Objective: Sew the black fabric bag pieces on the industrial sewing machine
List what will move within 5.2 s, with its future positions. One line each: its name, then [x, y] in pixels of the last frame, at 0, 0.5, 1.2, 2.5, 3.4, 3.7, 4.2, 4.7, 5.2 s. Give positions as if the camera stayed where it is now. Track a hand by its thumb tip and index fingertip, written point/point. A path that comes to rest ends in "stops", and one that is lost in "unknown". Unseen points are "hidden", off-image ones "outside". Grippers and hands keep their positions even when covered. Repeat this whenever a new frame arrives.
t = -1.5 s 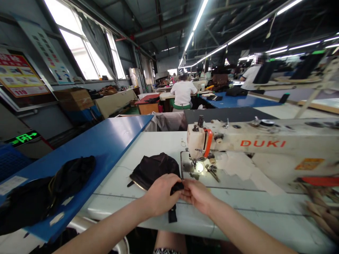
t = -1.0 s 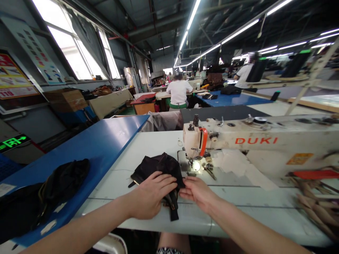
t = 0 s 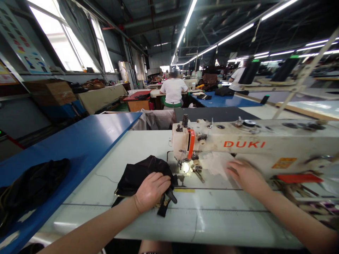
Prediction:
black fabric bag piece with zipper: [145, 181] [146, 179] [146, 178] [151, 172] [155, 173] [155, 173] [155, 172] [157, 163] [158, 162]
thin translucent white strip: hidden [221, 167] [221, 165] [182, 183] [184, 181] [183, 181] [183, 179] hidden hidden
left hand: [164, 185]/[172, 183] [160, 186]/[173, 184] [159, 187]/[172, 184] [167, 181]/[174, 177] [175, 185]/[180, 184] [175, 188]/[180, 184] [176, 185]/[179, 183] [176, 174]/[179, 173] [176, 173]/[180, 172]
right hand: [229, 169]/[228, 168] [230, 170]/[229, 172] [231, 169]/[230, 173] [190, 187]/[181, 185] [190, 187]/[183, 187] [187, 186]/[182, 186] [187, 185]/[184, 187] [187, 174]/[184, 176] [187, 175]/[183, 175]

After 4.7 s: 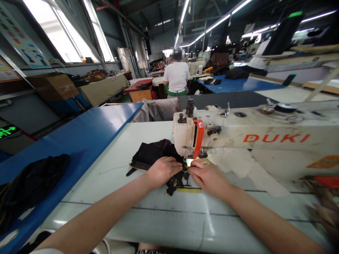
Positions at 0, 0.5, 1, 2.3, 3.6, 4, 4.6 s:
black fabric bag piece with zipper: [158, 159] [158, 158] [158, 158] [139, 192] outside [122, 230] [144, 219]
left hand: [179, 171]/[183, 170] [179, 171]/[184, 169] [179, 169]/[184, 168] [154, 197]/[166, 194] outside [134, 188]/[140, 189] [164, 188]/[159, 190]
right hand: [192, 172]/[189, 174] [192, 173]/[188, 173] [192, 172]/[190, 174] [175, 201]/[168, 191] [113, 214]/[119, 192] [132, 219]/[133, 220] [168, 187]/[171, 198]

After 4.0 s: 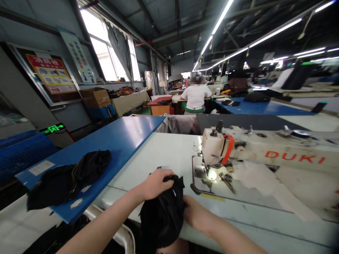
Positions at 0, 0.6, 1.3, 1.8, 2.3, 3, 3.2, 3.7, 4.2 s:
black fabric bag piece with zipper: [163, 210] [178, 208] [178, 207] [179, 204] [181, 203] [181, 204] [180, 204] [179, 202] [171, 198]
thin translucent white strip: hidden hidden hidden hidden [258, 181] [258, 180] [257, 180] [232, 191] [203, 185]
left hand: [172, 181]/[175, 184] [194, 186]/[189, 188] [195, 188]/[195, 185] [197, 185]/[196, 182] [197, 185]/[196, 182] [197, 185]/[195, 181] [197, 185]/[195, 182] [196, 184]/[195, 181] [187, 179]/[187, 176]
right hand: [170, 204]/[170, 206] [197, 187]/[199, 197] outside/[225, 253] [267, 184]/[264, 183] [269, 183]/[267, 186] [267, 183]/[265, 184] [269, 183]/[267, 186] [249, 193]/[245, 194] [210, 190]/[203, 189]

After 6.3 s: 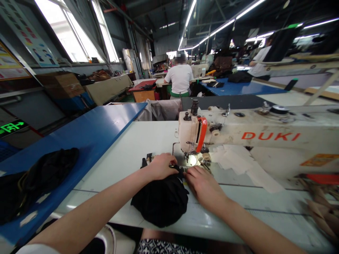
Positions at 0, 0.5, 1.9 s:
black fabric bag piece with zipper: [160, 195] [163, 196] [170, 178]
left hand: [178, 171]/[176, 166] [178, 174]/[173, 173] unknown
right hand: [189, 179]/[185, 179] [188, 180]/[185, 180] [194, 165]/[191, 167]

